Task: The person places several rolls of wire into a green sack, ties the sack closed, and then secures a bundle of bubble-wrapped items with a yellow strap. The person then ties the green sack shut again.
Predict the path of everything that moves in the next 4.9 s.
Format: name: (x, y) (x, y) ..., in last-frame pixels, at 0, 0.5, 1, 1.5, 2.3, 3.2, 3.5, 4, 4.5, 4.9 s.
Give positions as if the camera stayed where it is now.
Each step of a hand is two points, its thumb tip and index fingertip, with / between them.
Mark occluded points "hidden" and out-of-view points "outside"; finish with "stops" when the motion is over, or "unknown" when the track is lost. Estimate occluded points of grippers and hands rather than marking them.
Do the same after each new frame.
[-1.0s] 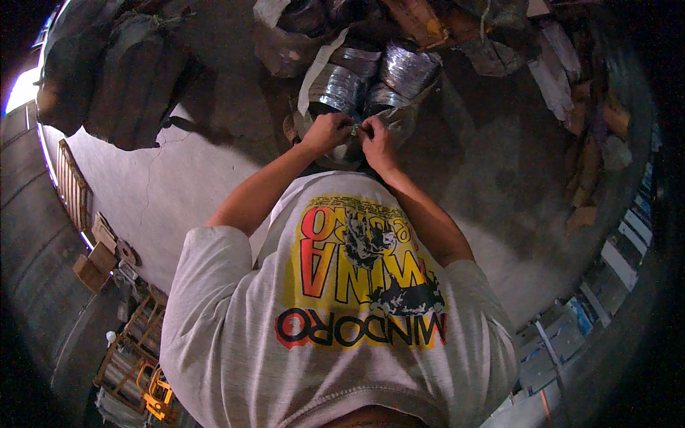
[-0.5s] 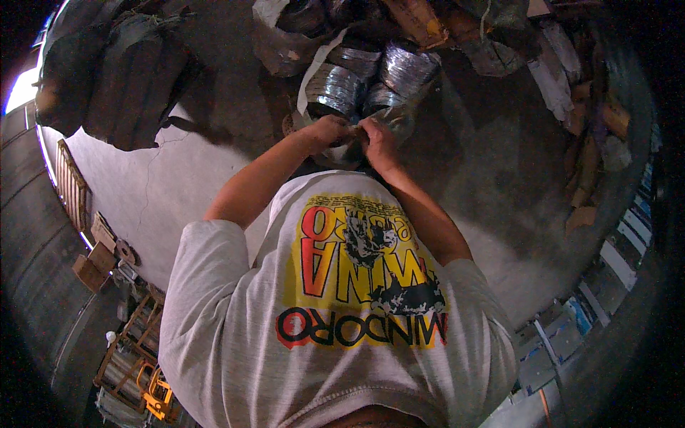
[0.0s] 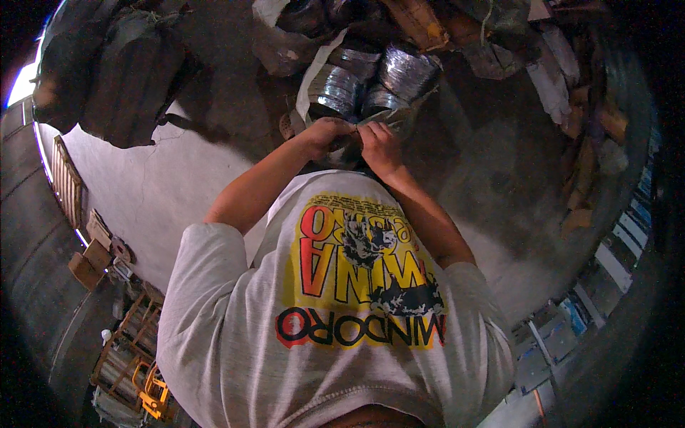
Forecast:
light green tying string: (358, 128) (361, 127) (363, 135) (365, 147) (378, 141) (349, 149) stops
left hand: (350, 124)/(357, 129) (349, 130)/(350, 124) (357, 137)/(358, 124) (350, 132)/(353, 123) (358, 172)/(368, 159) (309, 100)/(304, 99) (310, 101)/(301, 96) (316, 108)/(314, 111) (318, 129)/(322, 127) (324, 135)/(317, 130)
right hand: (364, 137)/(362, 129) (364, 131)/(366, 130) (369, 136)/(371, 139) (376, 163)/(378, 162) (402, 110)/(397, 112) (334, 97)/(330, 100) (334, 107)/(336, 108) (319, 92)/(325, 96) (317, 97)/(328, 100) (333, 94)/(342, 98)

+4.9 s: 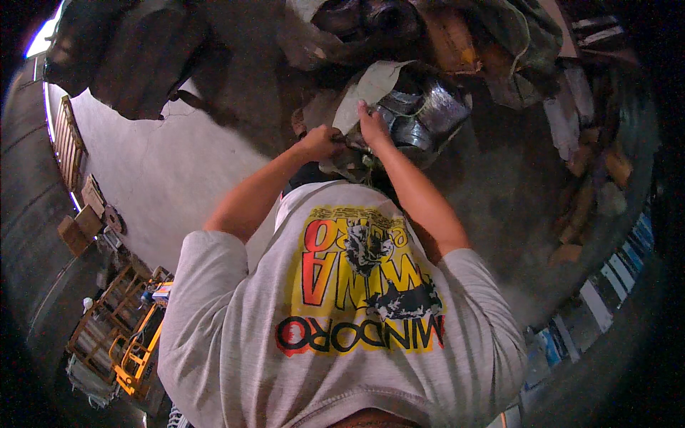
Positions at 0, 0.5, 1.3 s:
left hand: (343, 147)/(335, 139) (336, 136)/(334, 134) (325, 130)/(321, 125)
right hand: (358, 106)/(366, 112) (347, 132)/(348, 129) (334, 126)/(337, 126)

